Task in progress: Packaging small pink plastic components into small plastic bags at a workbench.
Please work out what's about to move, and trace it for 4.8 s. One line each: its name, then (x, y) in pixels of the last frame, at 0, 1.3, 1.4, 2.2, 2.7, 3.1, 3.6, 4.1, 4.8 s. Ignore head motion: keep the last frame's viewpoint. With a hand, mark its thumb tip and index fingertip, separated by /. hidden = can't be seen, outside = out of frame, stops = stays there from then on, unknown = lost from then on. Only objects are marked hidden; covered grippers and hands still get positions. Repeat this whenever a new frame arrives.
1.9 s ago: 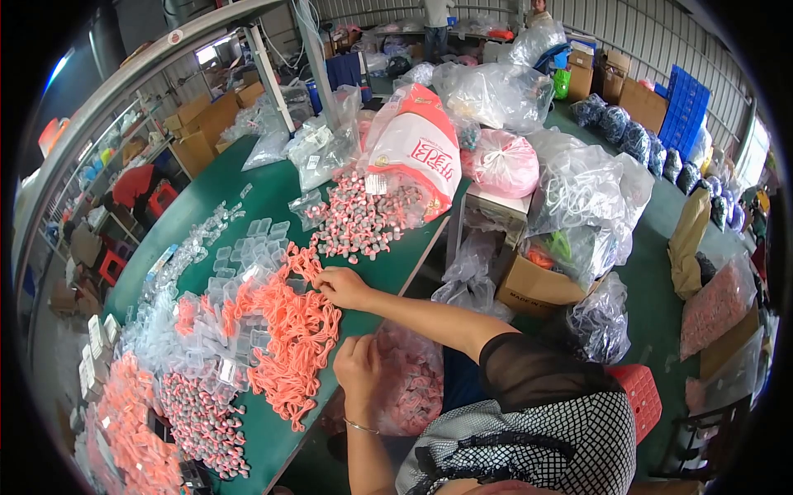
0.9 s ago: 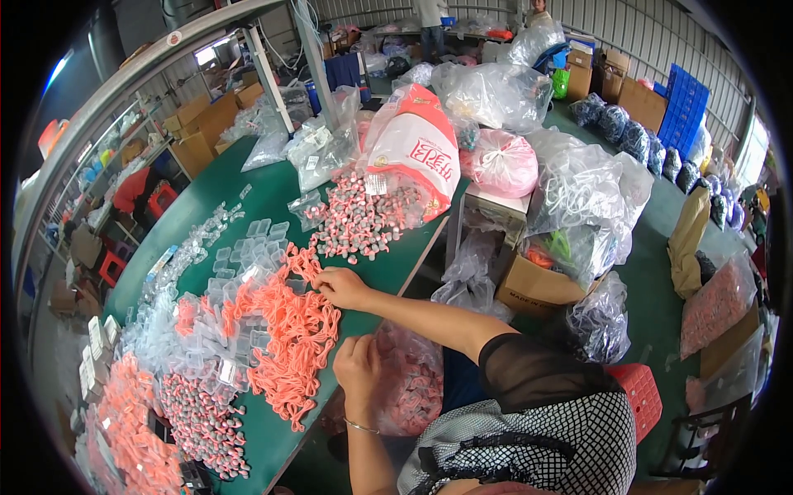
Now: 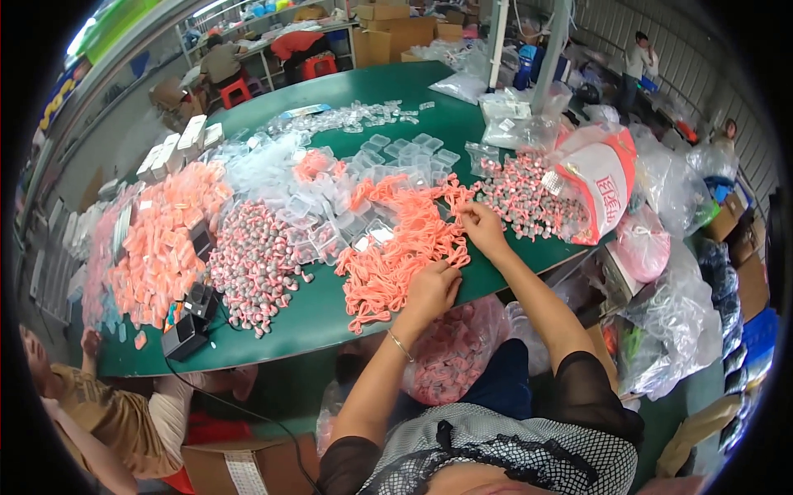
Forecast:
clear hinged plastic case: hidden (474, 237) (477, 242) (475, 256) (479, 255) (487, 275) (482, 282) (487, 270) (482, 263)
clear hinged plastic case: hidden (505, 239) (506, 244) (512, 268) stops
left hand: (458, 280)/(457, 276) (459, 254)/(459, 243) (458, 248)/(456, 236) (449, 259)/(448, 257) (447, 271)/(445, 267) (446, 273)/(444, 268) (451, 278)/(450, 273) stops
right hand: (460, 213)/(457, 208) (491, 220)/(484, 213) (492, 226)/(484, 220) (505, 249)/(501, 240) (490, 244)/(483, 234) (506, 266)/(502, 260) (498, 292)/(498, 276) (490, 293)/(505, 278) (476, 282)/(490, 277)

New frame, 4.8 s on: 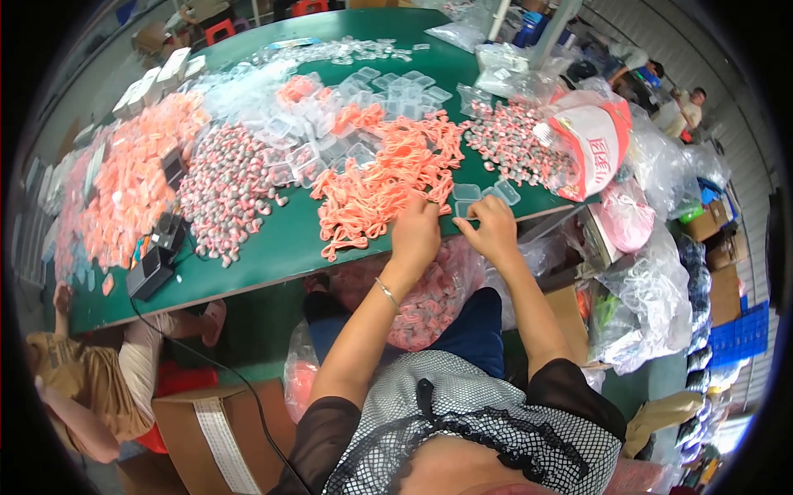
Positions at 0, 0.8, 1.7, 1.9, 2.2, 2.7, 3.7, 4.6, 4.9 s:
coiled orange cord: hidden hidden hidden hidden hidden (436, 189) (485, 194) (467, 201) (466, 206)
small pink and grey earplug: hidden hidden (320, 205) (454, 205) (469, 206) (469, 211) hidden hidden hidden
small pink and grey clip: hidden hidden (494, 170) (485, 202) (477, 206) (478, 212) hidden hidden hidden
left hand: (433, 218)/(435, 213) (277, 203)/(277, 205) (329, 200)/(324, 193) (448, 211)/(447, 205) (465, 209)/(465, 205) (447, 212)/(447, 203) (479, 200)/(481, 198) (465, 230)/(460, 205) (464, 229)/(457, 202)
right hand: (459, 221)/(474, 216) (483, 208)/(485, 205) (493, 176)/(492, 169) (483, 206)/(487, 199) (476, 212)/(482, 205) (488, 206)/(486, 202) (486, 194)/(479, 185) (477, 210)/(474, 203) (478, 210)/(474, 205)

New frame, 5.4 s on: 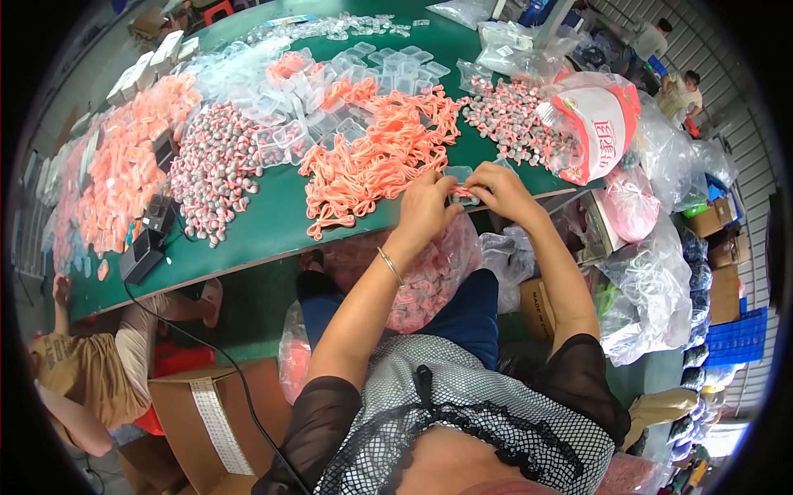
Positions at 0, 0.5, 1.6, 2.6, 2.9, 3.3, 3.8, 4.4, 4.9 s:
left hand: (457, 209)/(455, 181) (458, 209)/(456, 183) (447, 197)/(441, 191) (447, 194)/(441, 193) (446, 195)/(438, 194) (446, 196)/(440, 193) (442, 200)/(436, 201) (452, 197)/(445, 202) (449, 204)/(449, 194)
right hand: (473, 190)/(470, 185) (472, 176)/(469, 165) (473, 199)/(473, 189) (471, 201)/(469, 192) (470, 203)/(469, 193) (471, 204)/(470, 195) (465, 206)/(465, 197) (475, 201)/(472, 193) (467, 203)/(465, 191)

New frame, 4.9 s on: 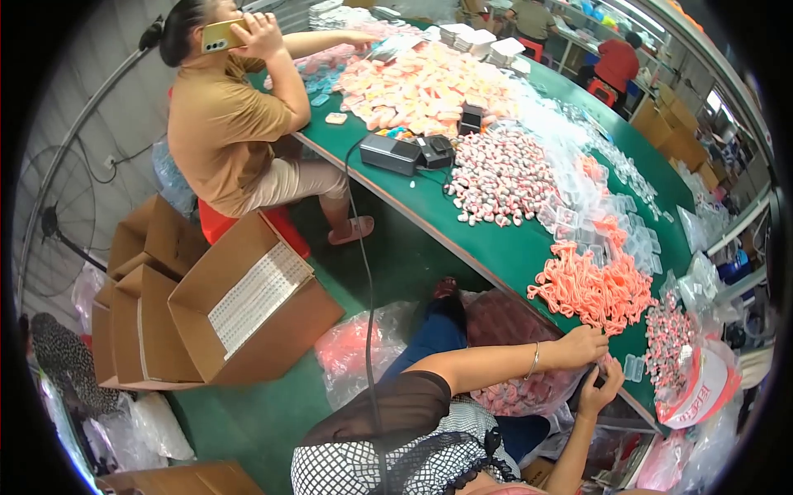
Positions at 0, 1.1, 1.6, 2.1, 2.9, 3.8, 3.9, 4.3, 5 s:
clear hinged plastic case: (602, 365) (539, 381) (520, 370) (530, 385) hidden hidden hidden hidden hidden
clear hinged plastic case: (633, 368) (633, 368) (633, 368) (633, 368) (633, 368) (616, 356) stops
left hand: (594, 358)/(599, 352) (580, 356)/(578, 350) (547, 348)/(554, 340) (523, 383)/(534, 373) (533, 316)/(540, 308) (535, 295)/(542, 289) (540, 300)/(542, 296) (556, 317)/(559, 314) (590, 343)/(591, 339)
right hand: (600, 368)/(608, 360) (537, 384)/(542, 379) (523, 373)/(531, 368) (530, 391)/(540, 380) (524, 381)/(527, 377) (604, 374)/(608, 364) (605, 374)/(608, 363) (617, 372)/(619, 363) (598, 356)/(605, 369)

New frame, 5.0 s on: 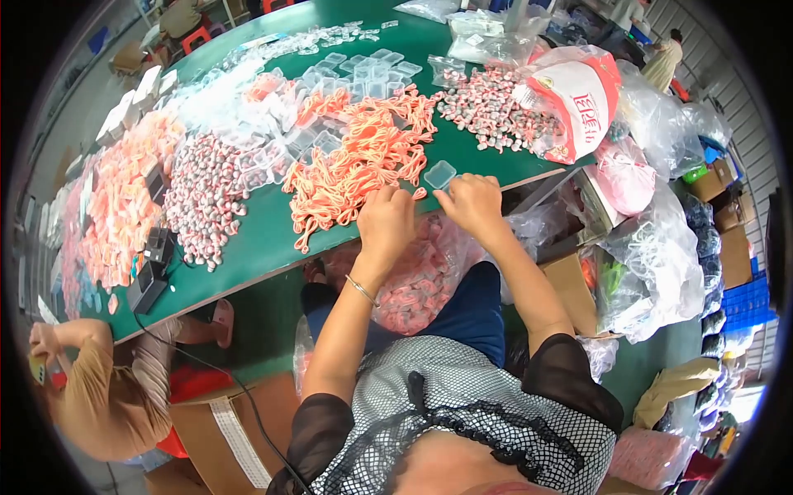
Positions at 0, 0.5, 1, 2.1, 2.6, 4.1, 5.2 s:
coiled orange cord: hidden hidden hidden (315, 246) (315, 246) (322, 239) (456, 187)
small pink and grey clip: hidden (483, 140) (470, 156) (460, 156) (463, 180) (465, 187) hidden
left hand: (410, 201)/(406, 198) (411, 203)/(409, 193) (254, 216)/(246, 208) (257, 214)/(253, 212) (450, 192)/(449, 186) (458, 201)/(450, 190) (450, 205)/(442, 184)
right hand: (436, 195)/(456, 195) (479, 150)/(484, 142) (473, 160)/(471, 153) (463, 158)/(465, 153) (464, 182)/(465, 174) (331, 243)/(331, 236) (460, 187)/(458, 180)

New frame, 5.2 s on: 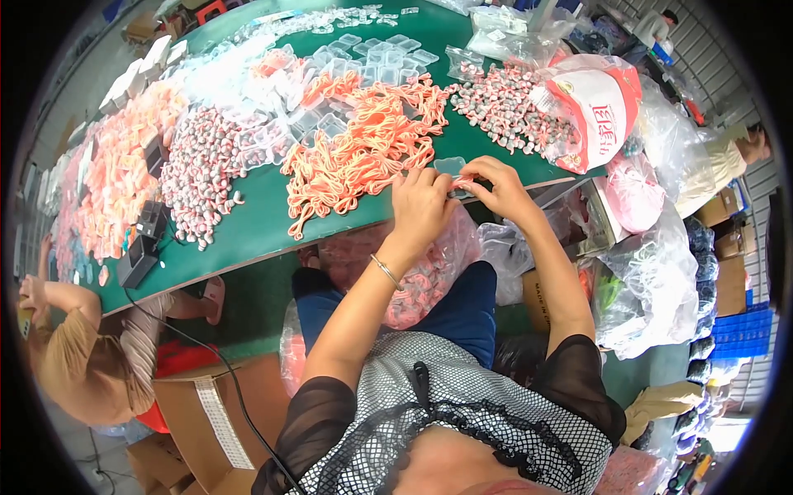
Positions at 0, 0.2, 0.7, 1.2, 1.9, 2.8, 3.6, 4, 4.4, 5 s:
clear hinged plastic case: (454, 177) (456, 178) (459, 178) (458, 177) (464, 181) (460, 184) (461, 191) (453, 223) hidden hidden
left hand: (455, 202)/(449, 180) (456, 201)/(451, 182) (455, 201)/(455, 179) (454, 202)/(456, 182) (454, 197)/(455, 160) (448, 198)/(442, 184) (448, 199)/(447, 176) (443, 232)/(439, 214) (412, 260)/(409, 250) (282, 150)/(269, 143)
right hand: (466, 184)/(465, 177) (469, 183)/(468, 178) (470, 179)/(468, 175) (476, 190)/(469, 176) (468, 170)/(473, 163) (467, 190)/(472, 180) (464, 202)/(468, 186) (453, 230)/(457, 215) (422, 260)/(424, 250) (423, 262)/(419, 256)

